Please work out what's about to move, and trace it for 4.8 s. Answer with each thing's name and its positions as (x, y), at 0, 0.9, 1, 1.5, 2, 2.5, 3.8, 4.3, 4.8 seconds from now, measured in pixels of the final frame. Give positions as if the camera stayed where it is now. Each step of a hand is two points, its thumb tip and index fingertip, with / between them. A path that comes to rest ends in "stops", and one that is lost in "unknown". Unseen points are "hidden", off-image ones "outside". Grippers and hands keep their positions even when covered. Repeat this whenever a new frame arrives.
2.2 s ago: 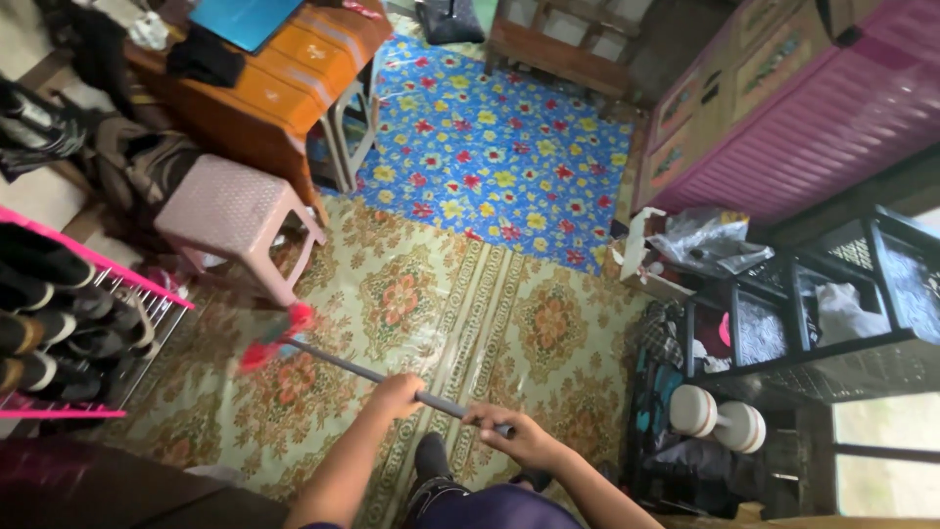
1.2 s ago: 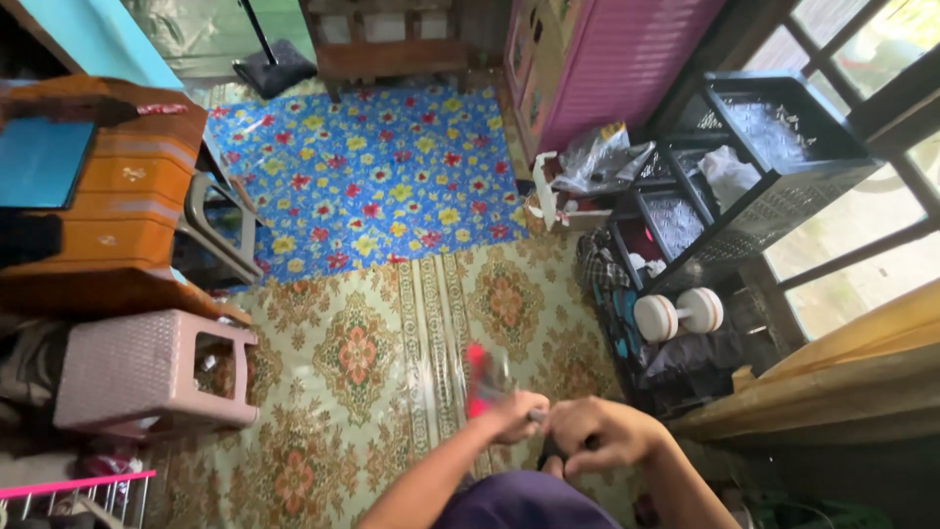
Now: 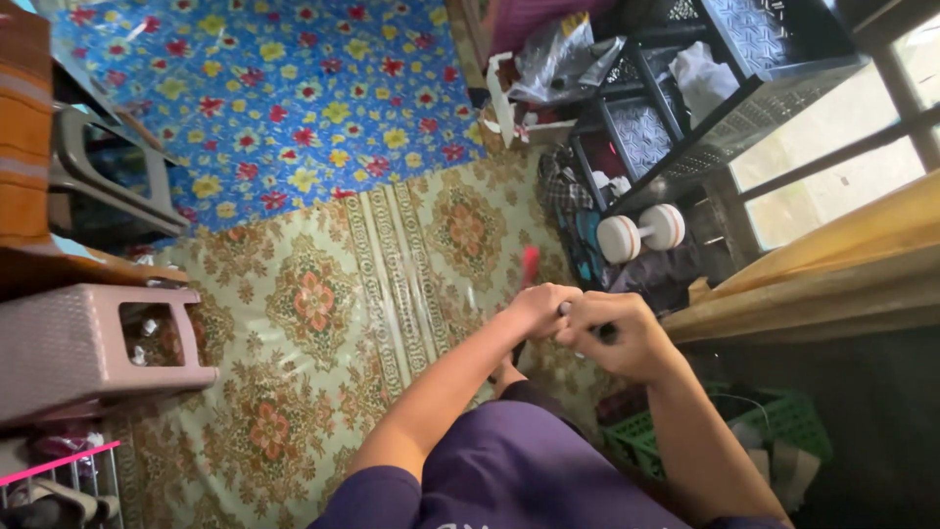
red-headed broom with gray handle: (533, 282) (442, 253) (469, 239) (571, 212) (331, 236) (361, 192) (419, 104) (437, 70) (247, 99)
left hand: (571, 318)/(579, 303) (474, 286)/(467, 272) (499, 270)/(491, 256) (619, 273)/(622, 274) (405, 252)/(400, 253) (454, 215)/(449, 215) (481, 148)/(468, 159) (487, 143)/(481, 143) (337, 141)/(331, 146)
right hand: (567, 330)/(578, 333) (571, 257)/(570, 262) (605, 235)/(605, 242) (636, 238)/(640, 218) (442, 212)/(442, 225) (486, 128)/(486, 148) (545, 66)/(546, 70) (473, 55)/(472, 44) (340, 53)/(344, 52)

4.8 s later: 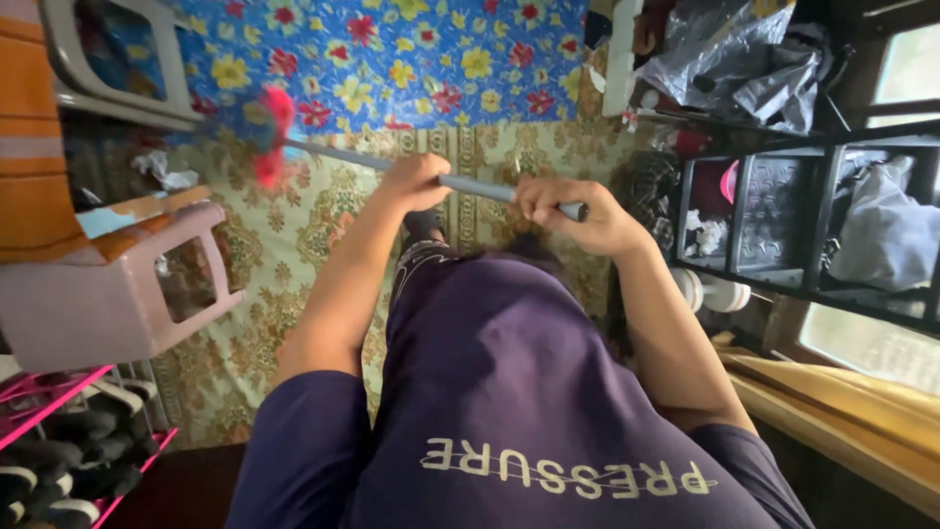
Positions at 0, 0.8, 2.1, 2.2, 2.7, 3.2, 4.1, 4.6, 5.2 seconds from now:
red-headed broom with gray handle: (370, 162) (501, 87) outside outside outside outside (392, 45) outside outside
left hand: (453, 186)/(444, 187) (576, 140)/(567, 141) (636, 74)/(626, 68) (586, 64)/(577, 63) (511, 7)/(503, 5) outside (436, 190)/(444, 170) (343, 108)/(341, 101) outside
right hand: (535, 223)/(541, 222) (655, 181)/(657, 174) (793, 71)/(801, 54) (718, 56)/(729, 54) outside outside (461, 230)/(461, 252) (220, 47)/(247, 73) outside

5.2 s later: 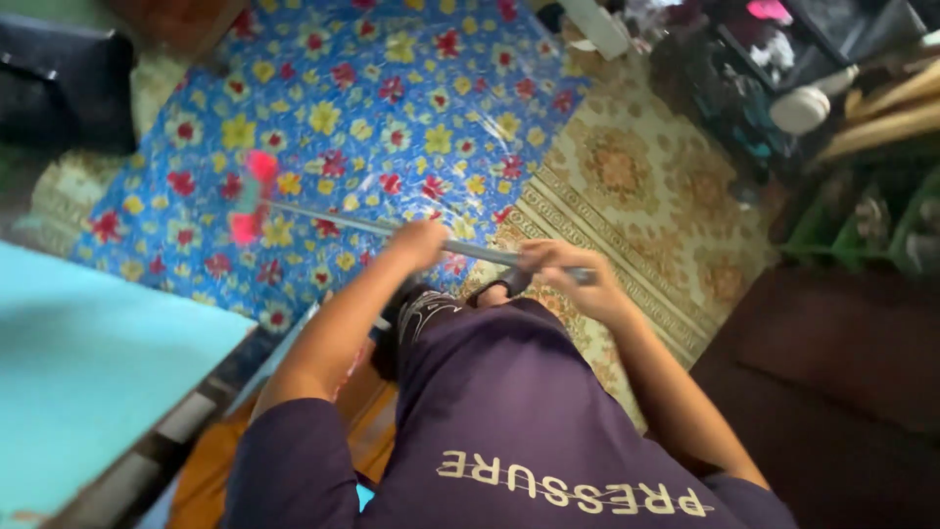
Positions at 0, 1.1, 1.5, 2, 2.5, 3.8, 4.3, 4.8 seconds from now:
red-headed broom with gray handle: (370, 228) (438, 195) (588, 189) (639, 134) outside (479, 91) (503, 133) outside
left hand: (442, 254)/(444, 250) (449, 225)/(451, 219) (611, 243)/(602, 233) (616, 207)/(600, 199) (525, 86)/(514, 86) (474, 192)/(474, 177) (454, 208)/(457, 201) (456, 46)/(455, 44)
right hand: (541, 276)/(531, 272) (567, 256)/(567, 264) (804, 290)/(770, 294) (724, 183)/(710, 202) outside/(632, 33) (553, 204)/(527, 214) (454, 156)/(457, 192) outside

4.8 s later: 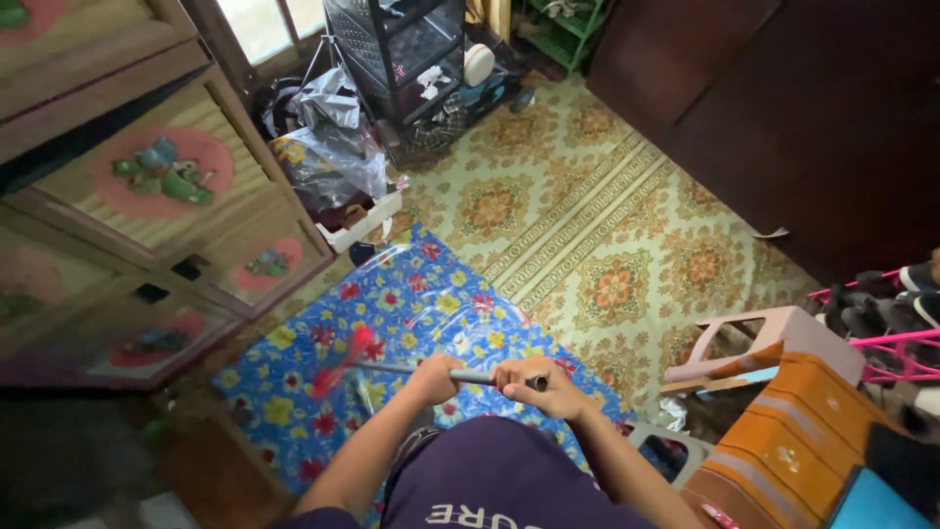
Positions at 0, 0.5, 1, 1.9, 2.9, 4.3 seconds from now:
red-headed broom with gray handle: (404, 369) (430, 343) (427, 367) (488, 411) (466, 390) (507, 418)
left hand: (460, 379)/(458, 380) (476, 384)/(481, 384) (470, 403)/(467, 399) (506, 459)/(495, 456) (485, 433)/(486, 433) (552, 487)/(537, 481)
right hand: (504, 392)/(525, 399) (455, 414)/(483, 417) (519, 433)/(526, 447) (547, 519)/outside (533, 494)/(538, 507) outside

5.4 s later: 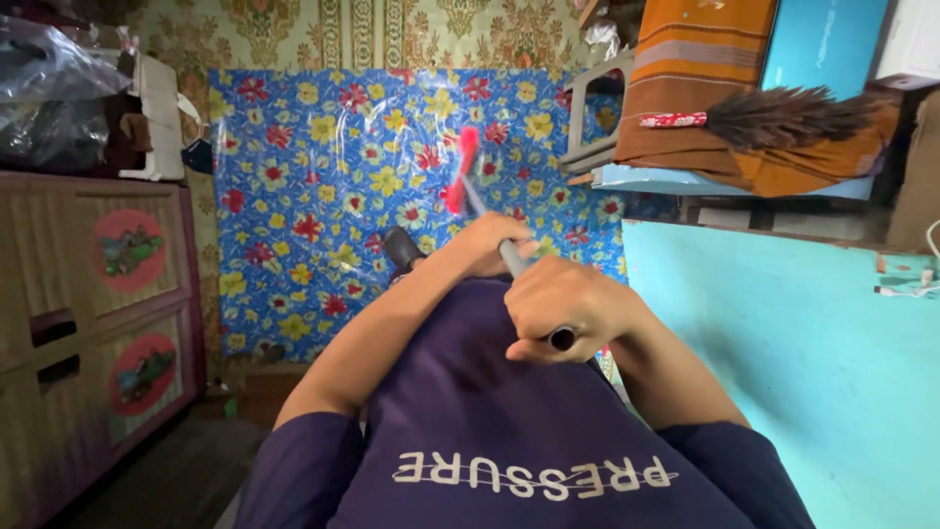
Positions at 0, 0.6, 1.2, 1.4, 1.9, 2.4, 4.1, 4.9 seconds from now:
red-headed broom with gray handle: (483, 213) (423, 214) (475, 211) (460, 208) (455, 207) (436, 203) (355, 202) (333, 227)
left hand: (536, 248)/(507, 247) (514, 230)/(519, 225) (485, 175)/(483, 177) (486, 157)/(484, 158) (467, 150)/(462, 155) (448, 130)/(445, 137) (338, 197)/(339, 224) (351, 203)/(345, 223)
right hand: (507, 348)/(552, 327) (563, 276)/(575, 282) (596, 197)/(609, 207) (585, 193)/(602, 212) (565, 187)/(579, 204) (531, 164)/(550, 188) (396, 42)/(406, 44) (364, 162)/(381, 153)

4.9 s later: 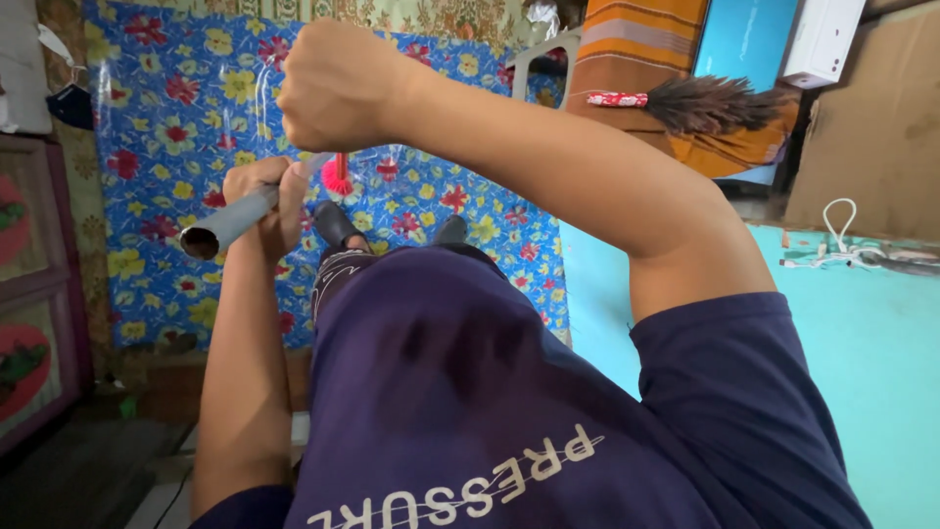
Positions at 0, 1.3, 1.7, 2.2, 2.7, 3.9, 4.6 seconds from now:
red-headed broom with gray handle: (279, 195) (285, 195) (215, 193) (281, 177) (222, 157) (386, 135) (422, 111)
left hand: (301, 169)/(293, 192) (379, 188)/(375, 190) (338, 180)/(333, 181) (385, 187)/(381, 188) (354, 172)/(350, 172) (451, 153)/(445, 151) (454, 152)/(451, 144)
right hand: (321, 120)/(341, 111) (429, 214)/(453, 222) (390, 202)/(414, 215) (371, 250)/(406, 244) (398, 172)/(411, 191) (587, 133)/(581, 142) (548, 156)/(554, 169)

